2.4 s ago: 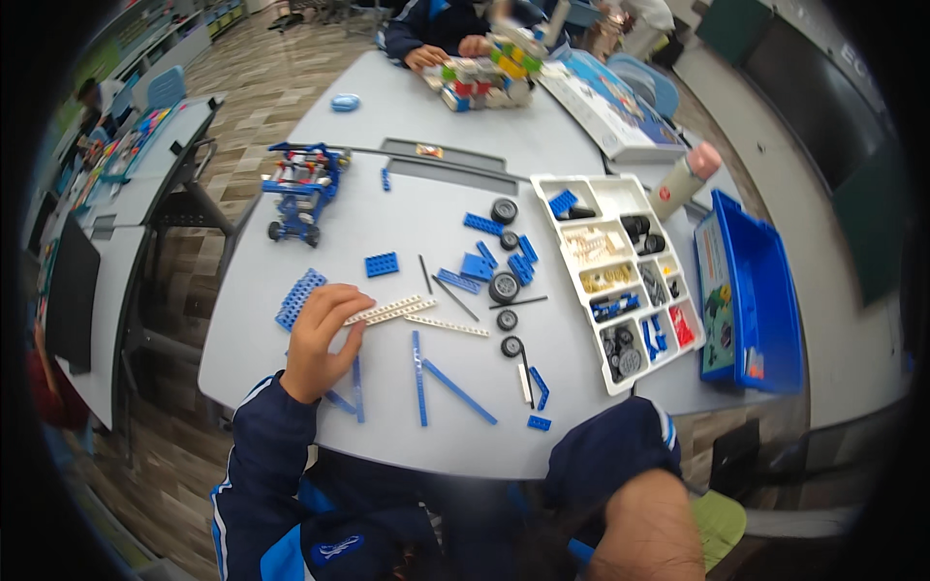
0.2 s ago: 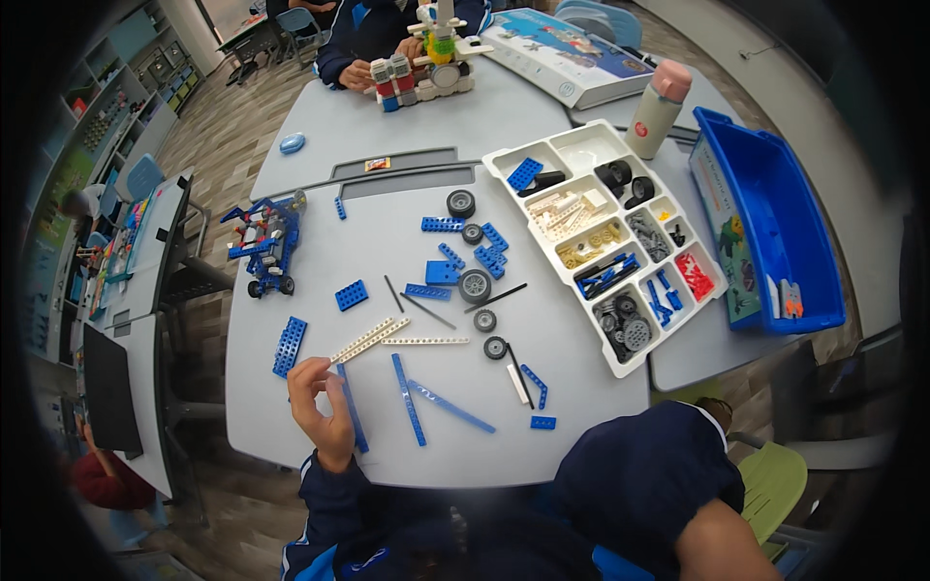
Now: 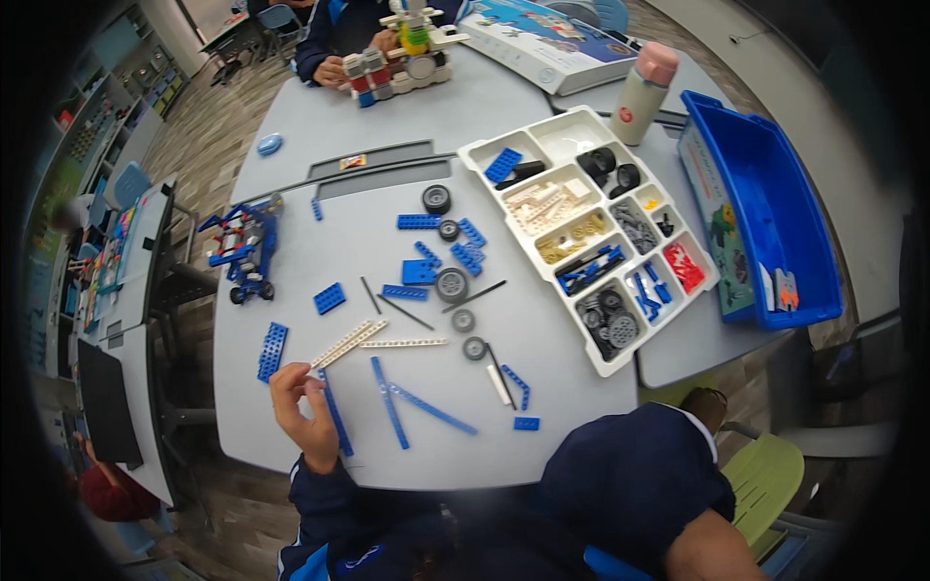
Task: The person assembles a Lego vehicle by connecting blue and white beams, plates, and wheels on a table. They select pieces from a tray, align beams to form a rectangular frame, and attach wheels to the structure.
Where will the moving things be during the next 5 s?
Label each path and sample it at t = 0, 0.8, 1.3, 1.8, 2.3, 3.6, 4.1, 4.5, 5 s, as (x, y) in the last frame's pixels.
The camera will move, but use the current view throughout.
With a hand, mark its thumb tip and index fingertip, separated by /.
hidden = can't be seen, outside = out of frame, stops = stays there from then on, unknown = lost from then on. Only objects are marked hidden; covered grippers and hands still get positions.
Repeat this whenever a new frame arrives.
white perforated beam: (339, 344) (339, 344) (339, 344) (339, 344) (339, 344) (357, 325) (347, 338) (343, 324) (349, 313)
white perforated beam: (404, 343) (404, 343) (404, 343) (404, 343) (404, 343) (416, 329) (389, 333) (383, 380) (397, 339)
long blue beam: (336, 414) (336, 414) (336, 414) (336, 414) (336, 414) (336, 414) (336, 414) (344, 412) (352, 402)
left hand: (308, 385)/(303, 368) (462, 480)/(505, 463) unknown

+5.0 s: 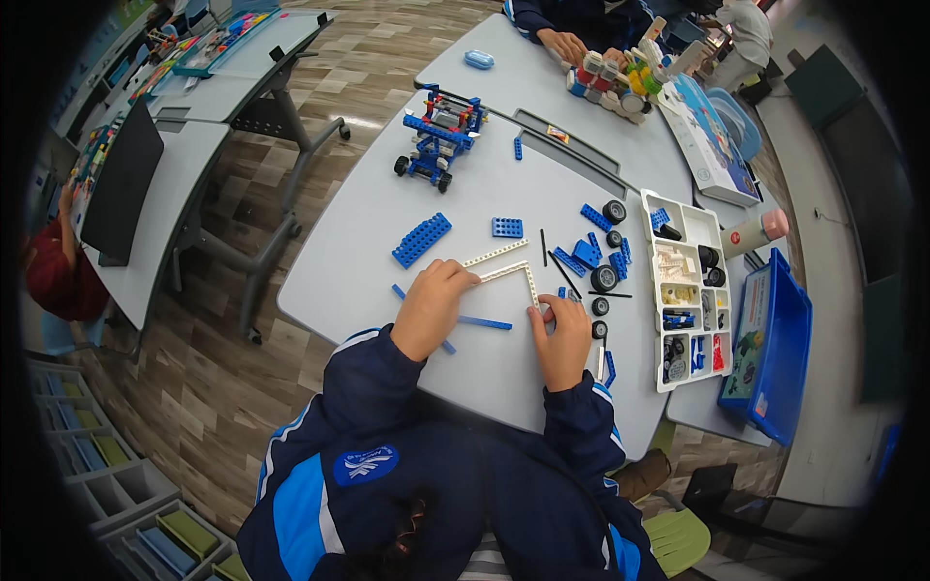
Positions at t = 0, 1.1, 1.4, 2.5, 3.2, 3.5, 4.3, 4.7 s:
white perforated beam: (532, 290) (538, 291) (539, 289) (560, 306) (570, 305) (579, 271) (497, 240) (505, 262)
small blue connector pin: hidden hidden hidden hidden hidden (655, 298) (552, 256) (533, 268)
left hand: (456, 289)/(474, 280) (468, 287)/(477, 277) (504, 284)/(519, 264) (501, 275)/(521, 265) (508, 286)/(526, 275) (514, 276)/(523, 264) (510, 238)/(514, 238) (511, 277)/(508, 268)
right hand: (533, 311)/(540, 303) (535, 308)/(540, 302) (534, 311)/(539, 305) (701, 340)/(703, 335) (688, 320)/(689, 315) (658, 307)/(660, 298) (551, 265)/(549, 257) (539, 272)/(538, 268)

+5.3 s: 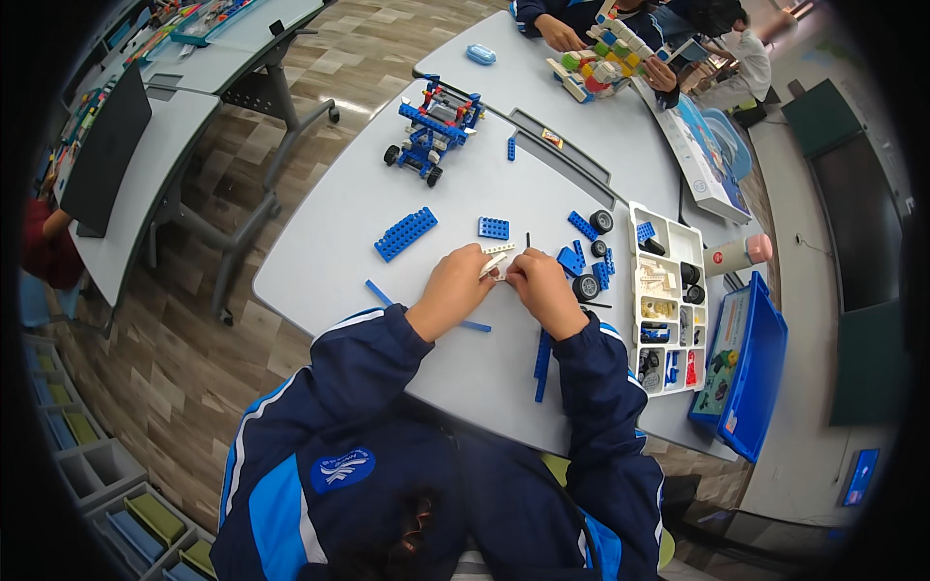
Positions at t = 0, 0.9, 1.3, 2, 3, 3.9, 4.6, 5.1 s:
white perforated beam: (493, 264) (488, 262) (491, 266) (501, 276) (451, 224) (401, 235) (409, 277) (420, 283)
long blue beam: (541, 350) (553, 325) (561, 320) (526, 318) (540, 316) stops
small blue connector pin: hidden hidden hidden hidden hidden hidden (466, 291) (548, 270)
left hand: (496, 277)/(487, 269) (493, 278)/(491, 269) (493, 278)/(491, 270) (504, 288)/(505, 276) (469, 219)/(478, 227) (429, 235)/(433, 235) (426, 287)/(424, 280) (440, 287)/(438, 277)
right hand: (510, 276)/(511, 272) (549, 339)/(560, 326) (562, 333)/(568, 321) (527, 326)/(526, 307) (656, 333)/(661, 330) (649, 324)/(658, 327) (475, 294)/(477, 288) (551, 274)/(551, 265)

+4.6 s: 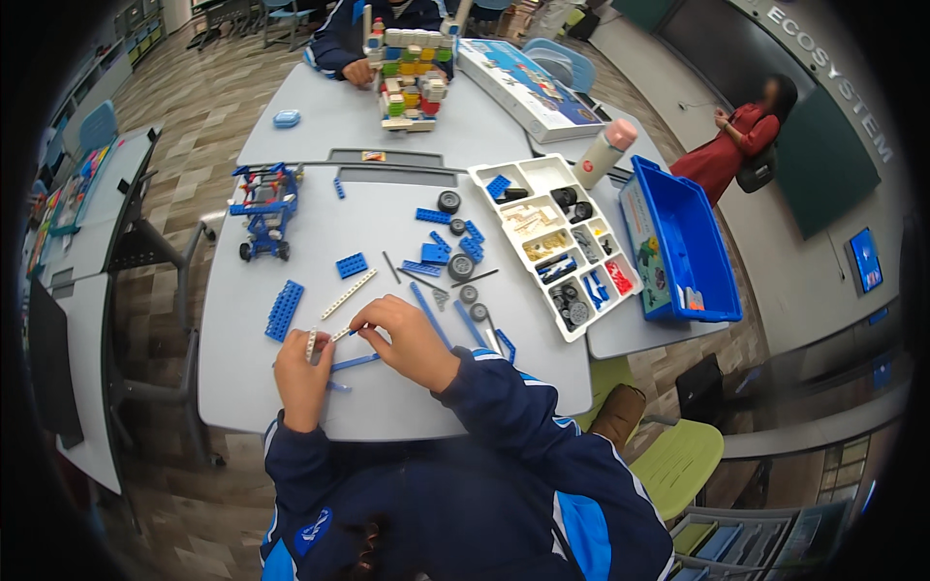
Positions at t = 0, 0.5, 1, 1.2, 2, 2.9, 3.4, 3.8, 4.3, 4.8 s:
white perforated beam: (343, 333) (343, 333) (335, 323) (323, 333) (327, 342) (370, 322) (364, 312) (371, 328) (374, 327) (348, 312)
white perforated beam: (311, 344) (318, 345) (320, 345) (322, 345) (326, 347) (336, 353) (335, 348) (340, 344) (339, 346) (319, 362)
small blue connector pin: (353, 331) (415, 273) (381, 300) (356, 321) (354, 334) hidden hidden hidden hidden hidden
left hand: (329, 345)/(324, 340) (335, 339)/(329, 332) (339, 342)/(333, 331) (340, 340)/(336, 328) (345, 340)/(341, 330) (351, 341)/(348, 336) (352, 341)/(350, 335) (354, 343)/(349, 333) (350, 340)/(345, 330) (311, 331)/(340, 321)
right hand: (363, 329)/(360, 324) (419, 276)/(415, 268) (389, 303)/(381, 292) (367, 321)/(354, 312) (360, 336)/(354, 327) (359, 343)/(360, 341) (361, 342)/(361, 338) (359, 338)/(354, 331) (357, 337)/(355, 332) (350, 346)/(346, 336)

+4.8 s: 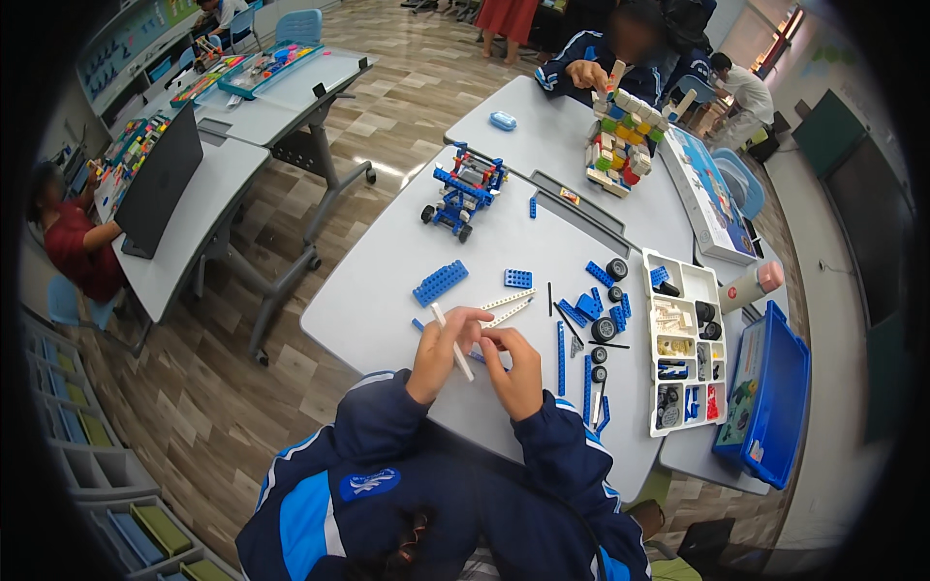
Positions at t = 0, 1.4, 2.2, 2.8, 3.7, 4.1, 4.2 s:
white perforated beam: (506, 315) (516, 327) (520, 331) (515, 329) (507, 333) stops
white perforated beam: (452, 341) (540, 342) (535, 347) (532, 346) (541, 371) stops
left hand: (462, 313)/(489, 319) (514, 333)/(518, 324) (514, 333)/(517, 328) (511, 332)/(516, 323) (472, 337)/(475, 325) (461, 337)/(464, 320) (451, 341)/(455, 324)
right hand: (482, 344)/(482, 333) (541, 361)/(548, 335) (536, 373)/(544, 347) (530, 377)/(540, 347) (674, 356)/(677, 353) (664, 322)/(664, 314) (665, 324)/(665, 317)

